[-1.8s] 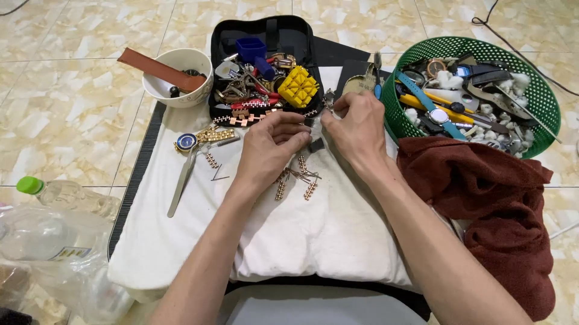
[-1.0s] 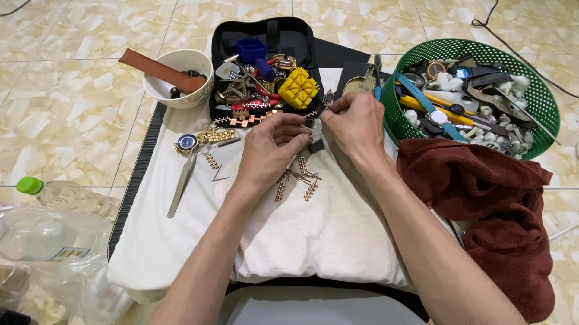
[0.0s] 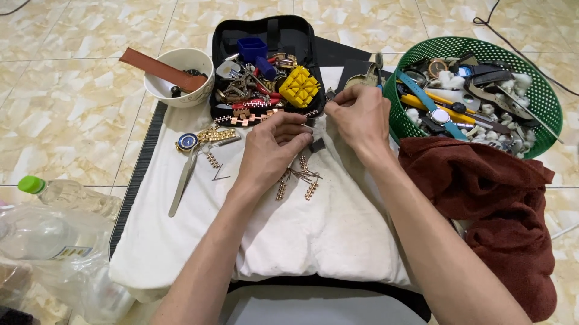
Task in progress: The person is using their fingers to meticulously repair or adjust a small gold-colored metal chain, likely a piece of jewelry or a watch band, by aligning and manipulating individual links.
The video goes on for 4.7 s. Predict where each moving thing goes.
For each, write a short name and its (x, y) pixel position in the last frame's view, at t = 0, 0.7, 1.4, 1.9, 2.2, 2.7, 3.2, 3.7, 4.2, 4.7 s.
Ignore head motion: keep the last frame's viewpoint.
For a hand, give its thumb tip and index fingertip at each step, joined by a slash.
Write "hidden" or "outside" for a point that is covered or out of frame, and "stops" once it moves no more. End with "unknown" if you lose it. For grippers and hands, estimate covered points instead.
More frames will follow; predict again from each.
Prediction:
rose-gold watch band segment: (282, 189) (282, 189) (282, 189) (245, 193) (241, 191) hidden hidden hidden hidden hidden
rose-gold watch band segment: (311, 190) (311, 190) (311, 190) (279, 189) hidden hidden hidden hidden hidden hidden
left hand: (308, 138)/(306, 120) (307, 137)/(306, 120) (294, 119)/(299, 116) (254, 94)/(262, 96) (252, 100)/(258, 95) (246, 103)/(253, 98) (278, 119)/(282, 114) (253, 98)/(259, 93) (245, 111)/(250, 109) (226, 116)/(231, 114)
right hand: (332, 109)/(335, 106) (333, 111)/(326, 105) (312, 138)/(312, 140) (288, 173)/(288, 167) (243, 226)/(231, 204) (242, 234)/(232, 211) (258, 217)/(250, 194) (230, 232)/(240, 205) (236, 212)/(237, 196) (219, 207)/(224, 192)

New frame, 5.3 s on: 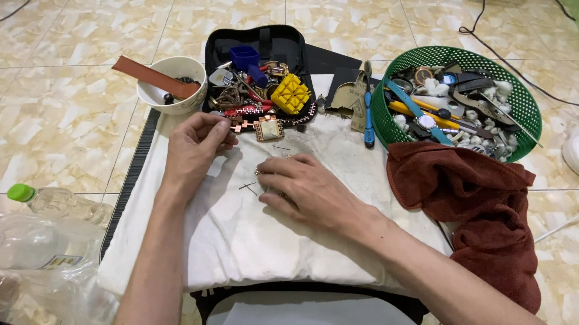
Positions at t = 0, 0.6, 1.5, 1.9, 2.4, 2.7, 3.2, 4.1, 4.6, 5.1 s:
rose-gold watch band segment: (242, 187) (274, 201) hidden hidden hidden hidden hidden hidden hidden hidden
cluster of rose-gold band links: (291, 164) (292, 161) (286, 171) (299, 174) stops
left hand: (226, 124)/(228, 124) (239, 135)/(242, 135) (259, 127)/(264, 139) (266, 128)/(274, 140) (269, 164)/(266, 155) (281, 158)/(259, 171) (284, 153)/(285, 146) (286, 152)/(286, 158) stops
right hand: (262, 200)/(259, 186) (273, 213)/(261, 178) (291, 162)/(285, 157) (310, 149)/(305, 146) (312, 159)/(303, 153) (311, 157)/(306, 152) (314, 167)/(308, 163) (313, 162)/(308, 156) (317, 150)/(313, 145) (304, 135)/(306, 134)

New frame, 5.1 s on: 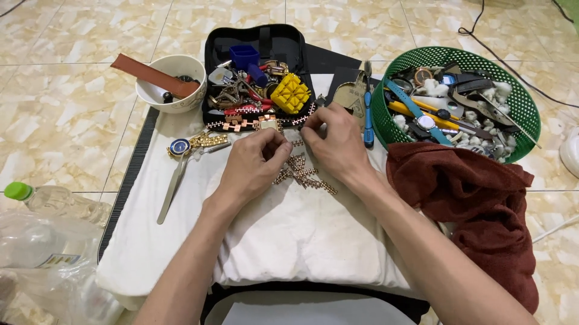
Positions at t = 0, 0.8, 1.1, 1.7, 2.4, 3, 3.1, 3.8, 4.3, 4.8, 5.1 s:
small dark sandpaper scrap: (301, 129) (301, 137) (301, 141) (303, 135) (310, 130) (306, 135) (304, 136) (302, 134) stops
right hand: (306, 133)/(308, 131) (301, 144)/(302, 128) (305, 146)/(305, 127) (304, 142)/(313, 127) (311, 137)/(314, 122) (310, 136)/(305, 126) (309, 138)/(303, 129) (304, 139)/(303, 129) stops

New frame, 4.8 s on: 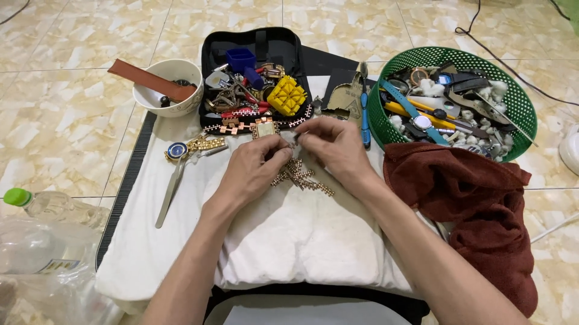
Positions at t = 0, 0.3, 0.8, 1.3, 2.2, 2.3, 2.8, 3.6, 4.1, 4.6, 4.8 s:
small dark sandpaper scrap: (297, 137) (298, 136) (296, 137) (300, 136) (298, 144) (306, 131) (294, 147) (302, 136) (302, 131) (299, 138) (299, 138)
right hand: (301, 142)/(295, 131) (302, 141)/(296, 132) (302, 143)/(296, 135) (305, 141)/(298, 130) (302, 150)/(293, 139) (309, 137)/(304, 124) (298, 150)/(291, 141) (306, 139)/(300, 129) (303, 138)/(302, 126) (303, 139)/(306, 122) (303, 139)/(316, 127)

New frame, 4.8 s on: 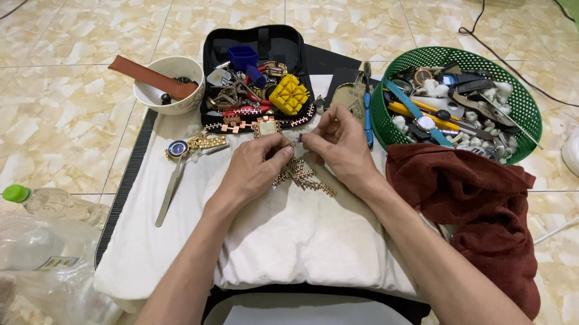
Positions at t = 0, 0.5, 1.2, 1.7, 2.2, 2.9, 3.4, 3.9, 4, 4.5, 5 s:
right hand: (304, 139)/(318, 127) (296, 146)/(316, 142) (299, 139)/(315, 143) (307, 133)/(316, 138) (301, 139)/(310, 144) (307, 136)/(320, 141) (299, 143)/(312, 148) (308, 135)/(319, 139) (300, 142)/(310, 145) (308, 135)/(317, 138) (300, 144)/(310, 147)

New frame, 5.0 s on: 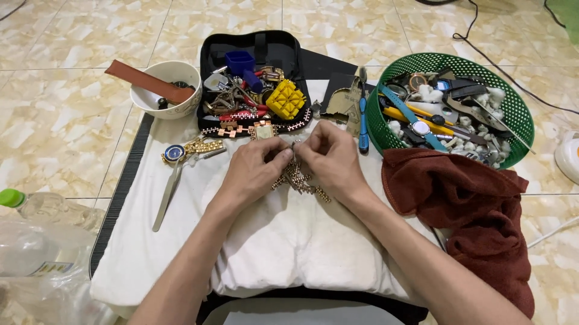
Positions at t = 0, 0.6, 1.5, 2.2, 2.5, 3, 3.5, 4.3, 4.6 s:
small dark sandpaper scrap: (294, 145) (296, 144) (299, 140) (294, 144) (302, 136) (294, 143) (300, 135) (299, 137) (296, 140)
right hand: (299, 148)/(309, 152) (301, 146)/(313, 149) (302, 144)/(309, 147) (297, 146)/(308, 149) (306, 139)/(316, 142) (300, 147)/(313, 149) (307, 139)/(319, 143) (304, 139)/(314, 142) (299, 142)/(312, 146)

